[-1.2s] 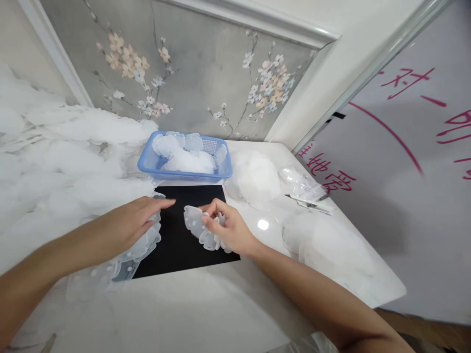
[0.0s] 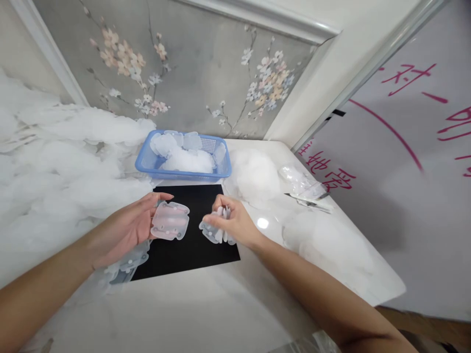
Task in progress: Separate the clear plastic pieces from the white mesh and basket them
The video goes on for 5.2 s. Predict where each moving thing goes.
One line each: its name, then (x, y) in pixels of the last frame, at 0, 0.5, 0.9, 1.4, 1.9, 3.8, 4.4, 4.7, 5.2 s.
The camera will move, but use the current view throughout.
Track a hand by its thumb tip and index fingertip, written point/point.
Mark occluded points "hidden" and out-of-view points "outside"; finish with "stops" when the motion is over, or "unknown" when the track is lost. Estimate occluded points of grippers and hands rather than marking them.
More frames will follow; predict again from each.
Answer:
bunch of clear plastic lids: (218, 228) (219, 231) (221, 233) (223, 235) (220, 230) (225, 237) (223, 232) (209, 243) (227, 243)
clear plastic lid: (170, 221) (177, 226) (195, 213) (194, 212) (199, 218) hidden hidden hidden hidden
clear plastic lid: hidden hidden hidden hidden hidden (164, 215) (168, 220) (173, 223) (191, 223)
left hand: (161, 192)/(176, 200) (163, 207)/(182, 200) (146, 237)/(157, 233) (159, 223)/(157, 229) unknown
right hand: (200, 218)/(218, 217) (193, 232)/(189, 231) (208, 207)/(212, 209) (209, 213)/(201, 203) (209, 207)/(205, 206) (207, 213)/(204, 210) (214, 208)/(212, 220) (190, 245)/(182, 218) (204, 214)/(207, 229)

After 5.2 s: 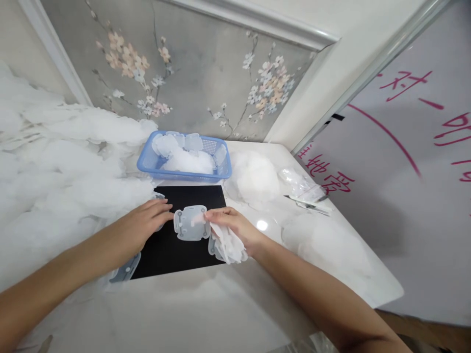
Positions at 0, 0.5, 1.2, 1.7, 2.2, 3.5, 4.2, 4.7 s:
bunch of clear plastic lids: (227, 243) (228, 241) (203, 166) (193, 159) stops
stack of clear plastic lids: hidden hidden hidden hidden (178, 233) (207, 209) (203, 211) (202, 221)
clear plastic lid: hidden hidden hidden hidden hidden (173, 196) (182, 221) (196, 220)
left hand: (153, 225)/(176, 218) (154, 216)/(173, 212) (149, 227)/(160, 224) (151, 225)/(145, 232) (176, 217)/(180, 216) (168, 199)/(161, 197) (175, 204)/(173, 216) (171, 225)/(181, 226)
right hand: (205, 214)/(207, 228) (207, 211)/(218, 226) (184, 143)/(187, 156) (190, 147)/(189, 147) (197, 228)/(182, 226) (221, 192)/(212, 193) (202, 233)/(193, 205) (206, 212)/(213, 223)

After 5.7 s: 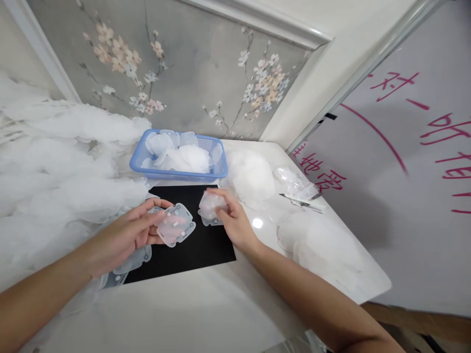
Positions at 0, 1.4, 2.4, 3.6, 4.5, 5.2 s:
stack of clear plastic lids: hidden (204, 217) (171, 240) (211, 211) (201, 218) (202, 222)
clear plastic lid: (175, 225) (202, 210) hidden hidden hidden hidden
clear plastic lid: hidden hidden hidden (171, 225) (196, 216) hidden

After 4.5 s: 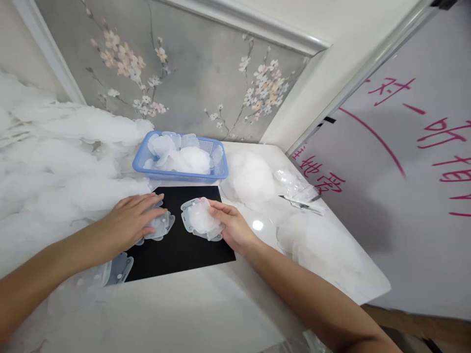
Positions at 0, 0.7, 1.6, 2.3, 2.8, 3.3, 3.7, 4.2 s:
stack of clear plastic lids: (202, 218) (202, 221) (174, 214) (204, 204) (203, 212) (204, 209) (200, 233) (203, 231)
small bunch of clear plastic lids: hidden (154, 228) (159, 231) (170, 216) (170, 218) (170, 217) (171, 215) (170, 210)
left hand: (154, 222)/(166, 213) (158, 223)/(161, 225) (170, 211)/(173, 203) (169, 208)/(169, 197) (173, 218)/(171, 203) (175, 215)/(170, 201) (177, 217)/(174, 198) (168, 199)/(172, 198)
right hand: (208, 207)/(200, 201) (203, 214)/(200, 202) (183, 217)/(185, 200) (212, 199)/(208, 192) (206, 208)/(209, 212) (215, 197)/(207, 197) (191, 231)/(203, 225) (205, 221)/(206, 222)

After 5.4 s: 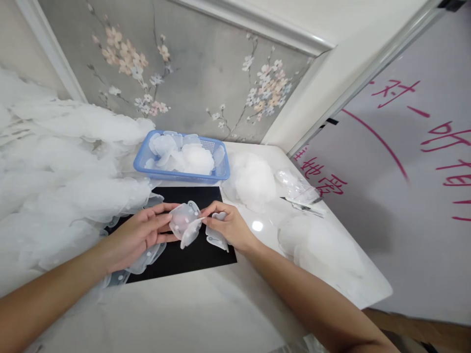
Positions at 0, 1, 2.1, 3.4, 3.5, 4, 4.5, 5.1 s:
stack of clear plastic lids: (217, 232) (234, 237) (214, 252) (217, 225) (214, 227) (210, 238) (210, 237) (202, 248)
small bunch of clear plastic lids: (185, 222) (186, 222) (175, 231) (181, 221) (181, 223) (184, 227) (186, 226) (191, 242)
left hand: (177, 212)/(184, 208) (178, 214)/(184, 213) (176, 212)/(175, 217) (165, 196)/(181, 197) (166, 197)/(182, 198) (166, 204)/(169, 196) (135, 200)/(132, 194) (179, 256)/(184, 246)
right hand: (201, 219)/(204, 219) (207, 207)/(195, 214) (188, 241)/(193, 223) (215, 214)/(205, 217) (205, 217)/(197, 213) (199, 225)/(187, 222) (201, 224)/(189, 223) (187, 241)/(189, 247)

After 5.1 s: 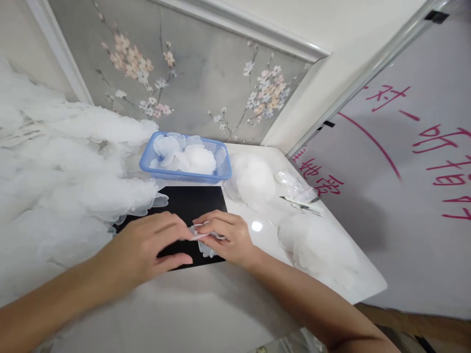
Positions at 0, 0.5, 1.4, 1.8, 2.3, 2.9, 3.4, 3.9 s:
stack of clear plastic lids: (207, 242) (212, 248) (207, 245) (207, 243) (205, 233) (206, 227) (174, 155) (174, 155)
small bunch of clear plastic lids: (197, 236) (202, 238) (199, 241) (196, 237) (195, 233) (192, 219) hidden hidden
left hand: (187, 248)/(191, 240) (184, 244)/(197, 245) (189, 241)/(191, 248) (189, 234)/(191, 244) (188, 235)/(190, 246) (179, 252)/(176, 278) (181, 284)/(185, 299) (123, 206)/(130, 194)
right hand: (194, 235)/(195, 240) (199, 240)/(200, 240) (202, 239)/(198, 240) (201, 238)/(198, 240) (201, 237)/(200, 243) (202, 216)/(200, 217) (175, 144)/(181, 132) (151, 206)/(139, 191)

